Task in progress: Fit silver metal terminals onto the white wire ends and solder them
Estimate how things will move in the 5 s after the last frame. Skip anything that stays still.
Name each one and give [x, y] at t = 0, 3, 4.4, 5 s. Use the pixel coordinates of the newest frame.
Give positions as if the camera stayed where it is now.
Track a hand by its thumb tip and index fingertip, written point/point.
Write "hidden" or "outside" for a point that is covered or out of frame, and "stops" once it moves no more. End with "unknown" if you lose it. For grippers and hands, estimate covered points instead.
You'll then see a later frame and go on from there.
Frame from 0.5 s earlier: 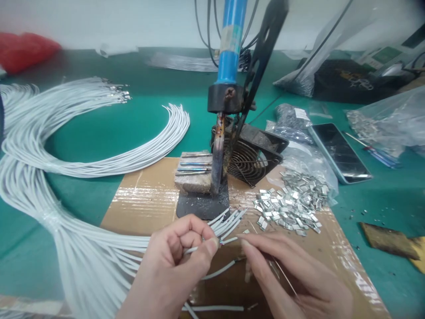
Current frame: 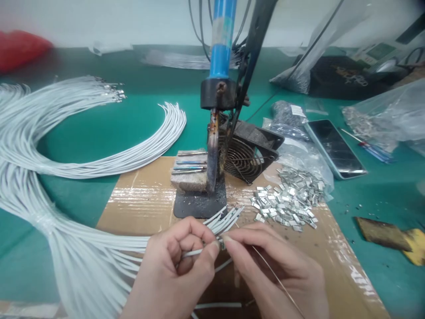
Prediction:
white cable: [193, 253] [184, 219] [182, 211] [182, 208]
silver metal terminal: [222, 241] [213, 206] [212, 198] [212, 197]
thin solder wire: [276, 276] hidden hidden [224, 209]
left hand: [230, 241]/[211, 258] [206, 211]/[206, 221] [205, 198]/[205, 207] [207, 197]/[203, 205]

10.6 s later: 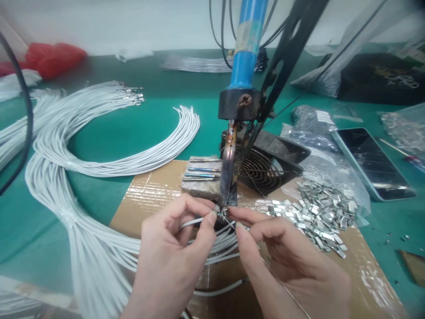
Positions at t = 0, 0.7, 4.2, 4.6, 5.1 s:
white cable: [191, 222] [191, 222] [191, 224] [191, 224] [220, 258]
silver metal terminal: [224, 212] [224, 212] [225, 213] [225, 215] [255, 250]
thin solder wire: [232, 226] hidden [258, 256] [261, 261] [397, 279]

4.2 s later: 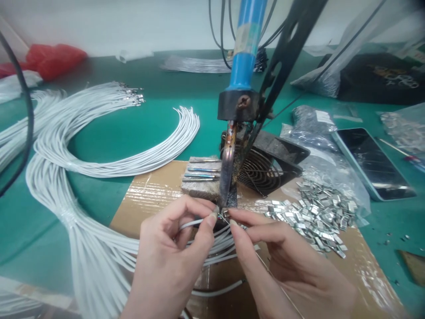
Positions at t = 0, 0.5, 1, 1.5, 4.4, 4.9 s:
white cable: [191, 224] [191, 225] [220, 258] stops
white cable: hidden hidden hidden hidden [210, 303] [217, 292]
silver metal terminal: [225, 214] [225, 215] [256, 251] stops
thin solder wire: [258, 257] [261, 262] [397, 279] outside hidden hidden
right hand: [231, 226]/[234, 243] [234, 228]/[235, 248] [418, 253]/[343, 243] [274, 243]/[274, 247] unknown

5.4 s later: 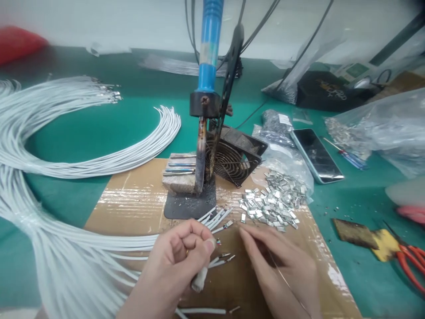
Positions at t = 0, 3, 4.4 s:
white cable: [199, 255] [202, 279] [197, 271]
silver metal terminal: [242, 228] [251, 232] [251, 232]
thin solder wire: [282, 276] outside hidden
red-handled scissors: [407, 258] [249, 308] [399, 262]
left hand: [225, 231]/[210, 250] [236, 270]/[217, 285] [228, 245]/[208, 265]
right hand: [239, 232]/[231, 230] [245, 307]/outside unknown

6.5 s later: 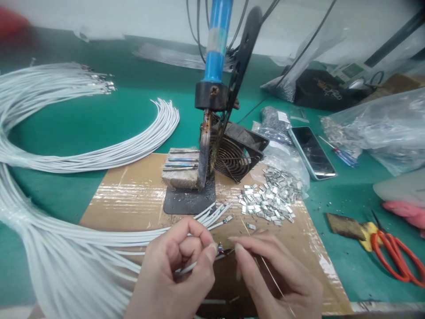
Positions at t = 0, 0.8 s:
white cable: [189, 268] [186, 258]
thin solder wire: [271, 275] [310, 266]
left hand: [233, 240]/[207, 259] [226, 235]/[205, 249]
right hand: [235, 245]/[229, 246] [258, 225]/[259, 228]

